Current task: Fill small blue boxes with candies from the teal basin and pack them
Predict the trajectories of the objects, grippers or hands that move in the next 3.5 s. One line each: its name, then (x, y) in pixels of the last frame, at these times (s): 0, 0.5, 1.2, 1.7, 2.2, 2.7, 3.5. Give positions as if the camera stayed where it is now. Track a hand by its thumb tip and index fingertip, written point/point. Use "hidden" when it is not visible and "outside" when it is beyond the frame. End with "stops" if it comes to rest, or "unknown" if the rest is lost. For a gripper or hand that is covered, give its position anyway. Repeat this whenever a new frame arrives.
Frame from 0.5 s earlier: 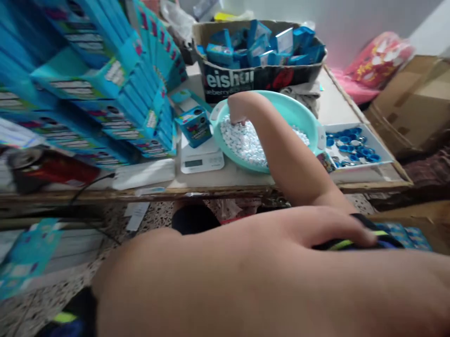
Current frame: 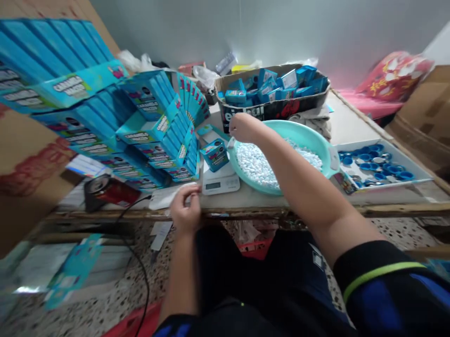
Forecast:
small blue candy box: (215, 154) (215, 154) (215, 154) (215, 154) (215, 154) (215, 154) (142, 83)
left hand: (198, 192)/(199, 190) (248, 208)/(251, 207) (248, 207)/(250, 205) (249, 207)/(251, 206) (250, 207)/(250, 206) (250, 208)/(249, 208) (157, 136)/(157, 138)
right hand: (234, 133)/(232, 135) (223, 140)/(220, 143) (221, 142)/(213, 141) (222, 140)/(214, 141) unknown

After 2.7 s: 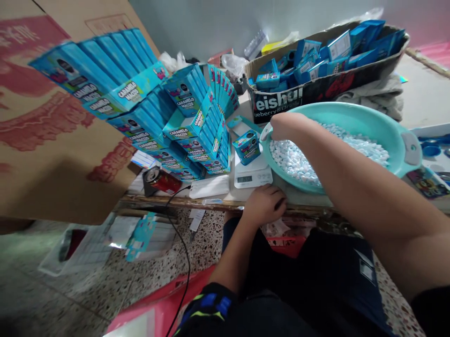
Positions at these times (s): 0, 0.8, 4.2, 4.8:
small blue candy box: (247, 147) (173, 68) (170, 95) (170, 95)
small blue candy box: hidden hidden (280, 123) (287, 110)
left hand: (284, 201)/(283, 201) (194, 128)/(193, 130) (295, 114)/(273, 111) (307, 117)/(284, 97)
right hand: (266, 141)/(271, 134) (189, 91)/(189, 78) (295, 175)/(293, 148) (312, 111)/(315, 109)

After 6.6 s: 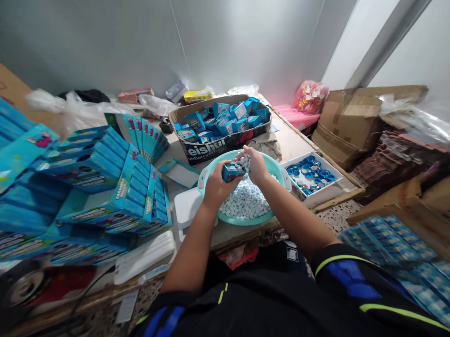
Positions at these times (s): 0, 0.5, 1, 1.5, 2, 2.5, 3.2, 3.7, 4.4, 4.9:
small blue candy box: (233, 171) (234, 173) (237, 174) (232, 172) (236, 172) (234, 174) (226, 172) (227, 175) (185, 177) (228, 167)
left hand: (241, 178)/(231, 163) (244, 179)/(234, 157) (243, 179)/(235, 165) (242, 176)/(234, 165) (242, 176)/(235, 166) (242, 178)/(235, 167) (236, 175)/(226, 165) (237, 179)/(227, 169) (199, 177)/(185, 172) (237, 171)/(228, 162)
right hand: (244, 140)/(242, 154) (245, 142)/(245, 153) (246, 147)/(248, 155) (246, 143)/(246, 154) (251, 138)/(244, 153) (247, 135)/(235, 153) (236, 156)/(234, 150) (232, 167)/(230, 162) (231, 196)/(235, 184) (238, 182)/(241, 183)

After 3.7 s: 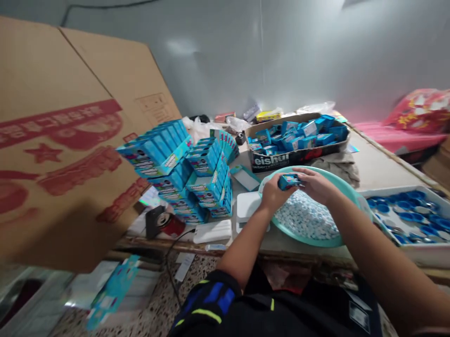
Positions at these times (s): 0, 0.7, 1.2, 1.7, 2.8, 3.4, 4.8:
small blue candy box: (288, 182) (253, 174) (290, 174) (294, 180) (297, 176) (282, 167) (251, 194)
left hand: (299, 187)/(290, 176) (265, 177)/(255, 170) (300, 180)/(291, 170) (304, 186)/(299, 174) (304, 184)/(298, 173) (288, 171)/(275, 159) (235, 195)/(234, 194)
right hand: (296, 175)/(295, 169) (288, 203)/(293, 194) (299, 192)/(302, 194) (311, 154)/(311, 156) (304, 163)/(296, 158) (304, 165)/(298, 165) (303, 183)/(303, 182)

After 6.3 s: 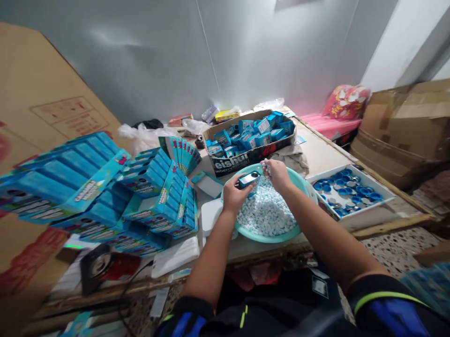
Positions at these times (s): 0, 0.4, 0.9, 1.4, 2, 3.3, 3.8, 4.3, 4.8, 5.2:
small blue candy box: (247, 181) (252, 185) (253, 181) (251, 183) (247, 181) (212, 189) (208, 212) (206, 212) (210, 211) (212, 200)
left hand: (255, 183)/(248, 175) (260, 188)/(256, 178) (260, 186)/(255, 176) (258, 186)/(254, 178) (254, 183)/(247, 174) (220, 188)/(205, 180) (208, 216)/(193, 200) (161, 243)/(153, 228) (212, 203)/(205, 187) (219, 203)/(203, 183)
right hand: (264, 161)/(264, 164) (265, 159)/(265, 164) (260, 164)/(255, 167) (249, 169)/(243, 168) (253, 168)/(253, 159) (259, 188)/(267, 192) (261, 203)/(265, 197) (257, 192)/(265, 198) (259, 186)/(264, 195) (258, 187)/(264, 194)

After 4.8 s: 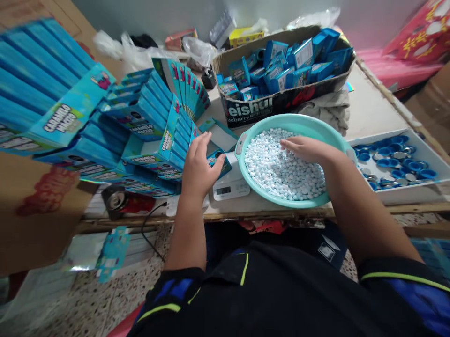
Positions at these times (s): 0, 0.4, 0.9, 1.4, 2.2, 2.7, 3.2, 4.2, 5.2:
small blue candy box: (219, 164) (221, 152) (242, 141) (222, 158) (223, 159) (226, 156) (222, 159) stops
left hand: (222, 155)/(214, 134) (229, 156)/(210, 129) (236, 143)/(245, 131) (227, 160)/(211, 139) (209, 149)/(204, 135) (237, 153)/(228, 150) (226, 155)/(215, 136) (211, 201)/(204, 200) (213, 201)/(210, 202)
right hand: (278, 142)/(281, 153) (277, 143)/(281, 152) (278, 147)/(280, 151) (279, 150)/(281, 153) (277, 157)/(281, 154) (275, 158)/(279, 156) (279, 157)/(280, 156) unknown

